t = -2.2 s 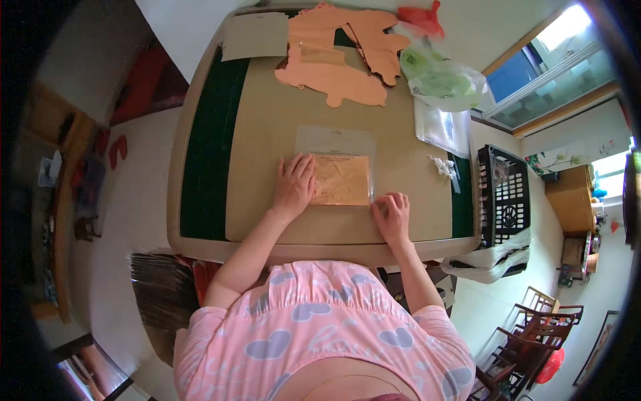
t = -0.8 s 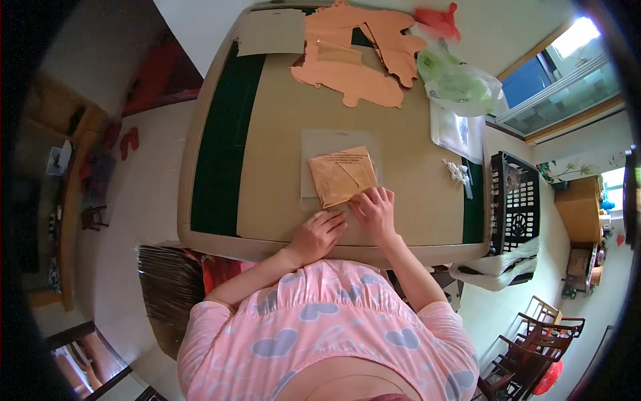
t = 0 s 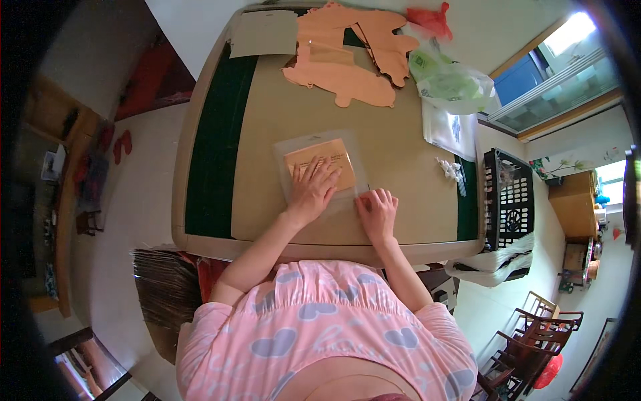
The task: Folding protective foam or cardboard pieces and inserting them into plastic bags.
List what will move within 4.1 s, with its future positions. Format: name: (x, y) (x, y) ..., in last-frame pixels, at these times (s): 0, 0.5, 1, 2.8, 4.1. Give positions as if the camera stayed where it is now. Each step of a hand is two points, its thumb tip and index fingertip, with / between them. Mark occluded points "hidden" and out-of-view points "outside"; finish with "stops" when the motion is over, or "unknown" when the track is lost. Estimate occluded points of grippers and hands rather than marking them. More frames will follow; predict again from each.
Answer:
clear packet with card and folded copper foil: (319, 168) (325, 166) (326, 166) (329, 168) (332, 175)
left hand: (333, 188)/(338, 169) (335, 189)/(341, 171) (336, 188)/(341, 172) (337, 187)/(345, 169) (321, 163)/(320, 147)
right hand: (360, 198)/(366, 199) (359, 208)/(358, 195) (361, 209)/(355, 188) (356, 208)/(347, 190) (359, 218)/(350, 202)

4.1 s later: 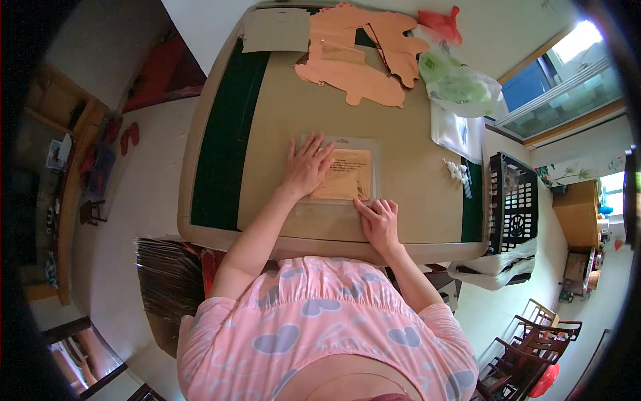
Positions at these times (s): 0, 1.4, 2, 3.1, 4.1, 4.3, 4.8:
clear packet with card and folded copper foil: (340, 172) (343, 171) (338, 168) (339, 163) (354, 162) (360, 164) (360, 168)
left hand: (329, 160)/(329, 144) (330, 155)/(329, 137) (372, 205)/(371, 202) (376, 205)/(374, 203) (157, 161)/(151, 158) (203, 146)/(200, 141) (326, 197)/(323, 189)
right hand: (365, 215)/(356, 199) (367, 211)/(364, 197) (382, 191)/(382, 195) (381, 193)/(382, 196) (392, 203)/(390, 198) (392, 213)/(392, 202) (392, 199)/(394, 196)

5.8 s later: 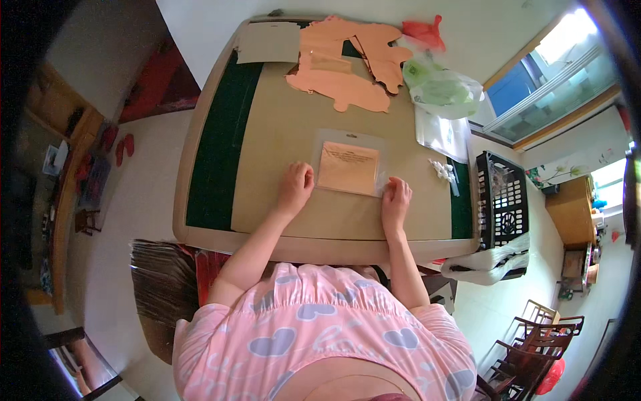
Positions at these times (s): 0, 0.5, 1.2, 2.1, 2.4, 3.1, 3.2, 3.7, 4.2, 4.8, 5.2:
clear packet with card and folded copper foil: (349, 165) (348, 164) (342, 172) (139, 297) (145, 292) (168, 286) (168, 288) hidden hidden hidden hidden
left hand: (311, 179)/(309, 176) (337, 199)/(341, 184) (341, 141)/(337, 136) (115, 298)/(123, 290) (125, 292)/(132, 288) (156, 285)/(158, 282) (152, 286)/(155, 284) (165, 261)/(165, 252) (293, 228)/(299, 221) (291, 223)/(300, 214) (291, 223)/(299, 213)
right hand: (391, 192)/(392, 179) (350, 199)/(348, 184) (367, 208)/(366, 195) (387, 192)/(385, 184) (387, 191)/(385, 184) (387, 196)/(385, 188) (389, 195)/(386, 187) (390, 200)/(389, 192) (487, 214)/(487, 211) (492, 221)/(491, 223) (490, 224)/(489, 215)

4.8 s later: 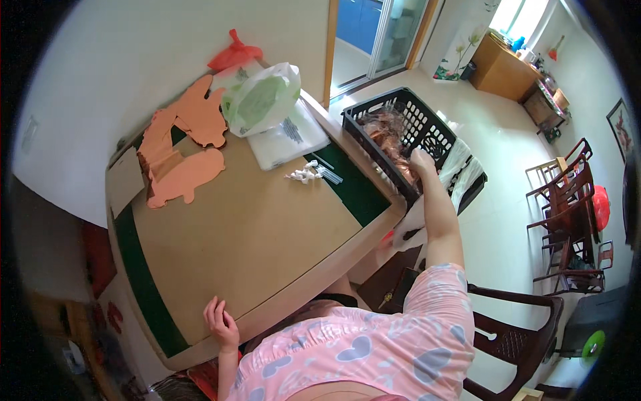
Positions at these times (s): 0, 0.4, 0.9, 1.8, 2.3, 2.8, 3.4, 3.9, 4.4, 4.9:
stack of copper foil sheets: (389, 142) (386, 143) (383, 138) (289, 153) (197, 291) (212, 273) (231, 280) (221, 282) (225, 274) (214, 279)
large clear plastic wrapper: (387, 134) (384, 135) (382, 130) (286, 148) (194, 292) (204, 271) (221, 276) (216, 282) (211, 281) (210, 278)
left hand: (223, 315)/(222, 304) (223, 315)/(222, 304) (224, 315)/(222, 304) (220, 298)/(218, 291) (184, 302)/(198, 279) (191, 281)/(210, 262) (194, 283)/(215, 268) (174, 247)/(169, 232) (170, 237)/(173, 237) (178, 243)/(175, 246)
right hand: (411, 159)/(413, 160) (410, 163)/(404, 155) (404, 160)/(401, 157) (311, 103)/(308, 100) (227, 287)/(218, 282) (216, 256)/(217, 237) (201, 210)/(198, 201) (200, 224)/(196, 220) (223, 227)/(222, 224) (209, 259)/(226, 260)

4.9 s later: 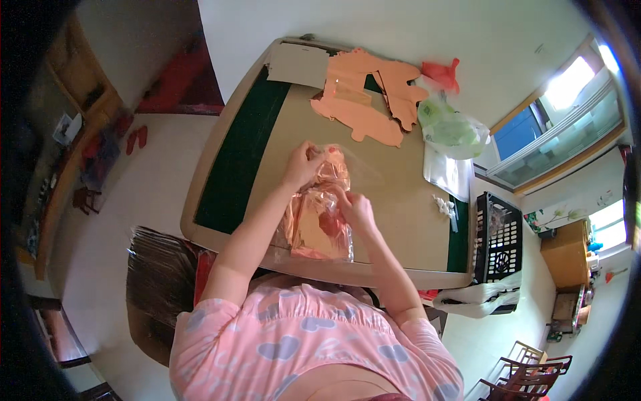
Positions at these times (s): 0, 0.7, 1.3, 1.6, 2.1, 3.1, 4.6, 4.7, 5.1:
stack of copper foil sheets: (322, 208) (350, 209) (340, 209) (340, 209) (339, 206) (351, 224) (372, 200) stops
large clear plastic wrapper: (320, 204) (346, 204) (336, 204) (336, 205) (345, 203) (358, 218) (351, 187) (356, 197) (388, 150)
left hand: (331, 157)/(320, 155) (330, 220)/(331, 198) (312, 220)/(313, 215) (312, 218)/(312, 214) (301, 211)/(301, 190) (327, 195)/(318, 186) (288, 164)/(298, 153) (303, 168)/(313, 157) (310, 173)/(330, 169)
right hand: (341, 192)/(345, 204) (376, 213)/(376, 232) (376, 231)/(379, 226) (349, 220)/(350, 215) (400, 244)/(394, 234) (379, 219)/(382, 212) (359, 229)/(390, 174) (360, 215)/(383, 168) (408, 176)/(414, 162)

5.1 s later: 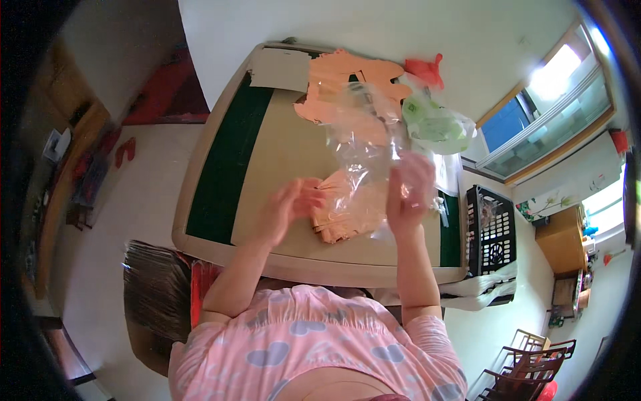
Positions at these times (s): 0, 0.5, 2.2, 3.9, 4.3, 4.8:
large clear plastic wrapper: (368, 150) (331, 174) (358, 207) (337, 214) (312, 202) (333, 189)
left hand: (291, 178)/(312, 173) (294, 180)/(300, 171) (325, 205)/(309, 213) (225, 157)/(228, 175) (190, 134)/(197, 146) (234, 157)/(250, 150)
right hand: (390, 174)/(395, 160) (329, 255)/(315, 239) (399, 190)/(396, 185) (484, 206)/(475, 220) (429, 216)/(432, 207) (474, 202)/(473, 186)

